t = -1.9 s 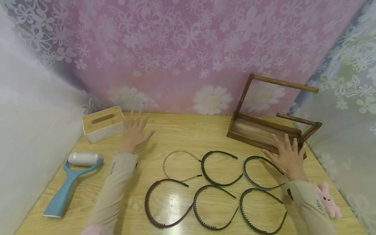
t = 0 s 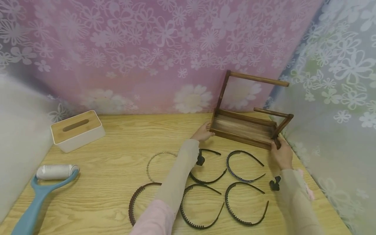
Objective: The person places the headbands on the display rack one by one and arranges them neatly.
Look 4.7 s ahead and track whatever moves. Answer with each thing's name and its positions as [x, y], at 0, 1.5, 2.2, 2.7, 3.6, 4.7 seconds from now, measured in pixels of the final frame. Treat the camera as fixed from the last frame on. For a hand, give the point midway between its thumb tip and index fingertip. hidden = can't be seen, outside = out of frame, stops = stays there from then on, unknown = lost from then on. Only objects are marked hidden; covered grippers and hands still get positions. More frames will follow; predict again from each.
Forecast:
wooden display rack: [246, 127] [207, 125] [187, 127] [181, 128] [178, 131] [179, 132]
left hand: [217, 127] [178, 130] [156, 135] [150, 135] [148, 138] [149, 139]
right hand: [279, 140] [243, 137] [225, 136] [219, 136] [217, 136] [220, 143]

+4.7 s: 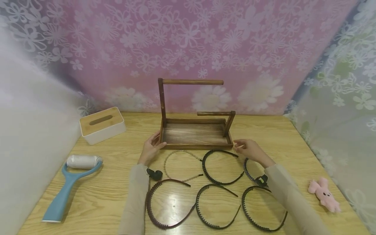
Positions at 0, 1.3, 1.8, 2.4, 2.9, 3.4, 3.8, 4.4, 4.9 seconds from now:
blue beaded headband: [245, 166] [245, 166] [251, 157] [260, 139] [251, 110] [238, 93] [221, 88] [187, 86] [167, 89]
right hand: [238, 145] [257, 178] [260, 167] [262, 145] [252, 118] [239, 99] [223, 92] [191, 90] [171, 93]

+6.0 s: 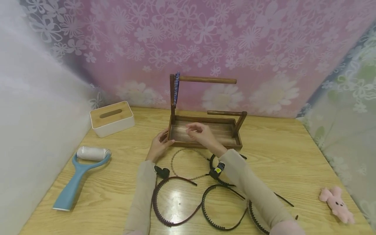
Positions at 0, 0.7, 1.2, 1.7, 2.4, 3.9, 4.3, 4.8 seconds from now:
black toothed headband: [211, 163] [211, 163] [211, 164] [215, 162] [252, 154] [253, 95] [240, 85] [214, 85]
right hand: [190, 129] [221, 172] [221, 178] [226, 174] [257, 152] [258, 92] [244, 83] [219, 82]

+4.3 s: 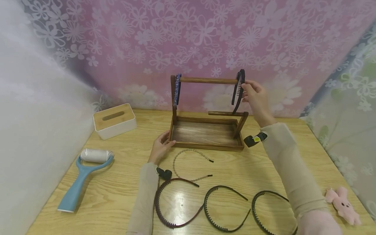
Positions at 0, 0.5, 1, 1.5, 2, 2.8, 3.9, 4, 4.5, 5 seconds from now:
black toothed headband: [241, 86] [215, 86] [189, 89] [182, 89] stops
thin pale beaded headband: [174, 163] [174, 163] [174, 163] [174, 163] [174, 163] [174, 163] [175, 160] [176, 158] [193, 148] [205, 144]
right hand: [245, 83] [219, 82] [192, 87] [186, 88] [192, 107] [200, 154] [199, 176] [200, 175] [205, 162] [216, 153]

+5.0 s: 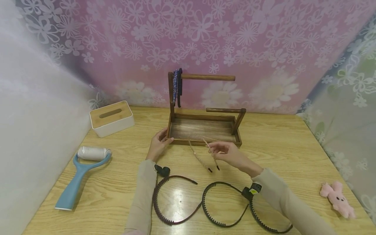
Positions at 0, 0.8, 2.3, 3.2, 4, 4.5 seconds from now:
thin pale beaded headband: [203, 141] [229, 99] [205, 75] [185, 86] stops
right hand: [214, 150] [240, 118] [209, 93] [190, 103] [198, 123] [220, 150]

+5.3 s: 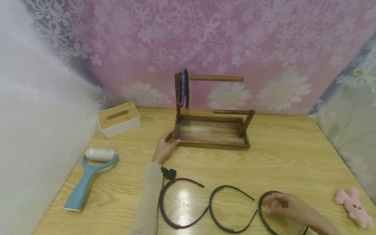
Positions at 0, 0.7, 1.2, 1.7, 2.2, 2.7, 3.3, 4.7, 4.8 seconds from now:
dark beaded toothed headband: [260, 209] [261, 210] [260, 197] [263, 171] [266, 148] [265, 115] [256, 86] [195, 86] [195, 86]
right hand: [270, 205] [283, 234] [274, 218] [269, 181] [270, 148] [266, 117] [256, 89] [200, 91] [199, 91]

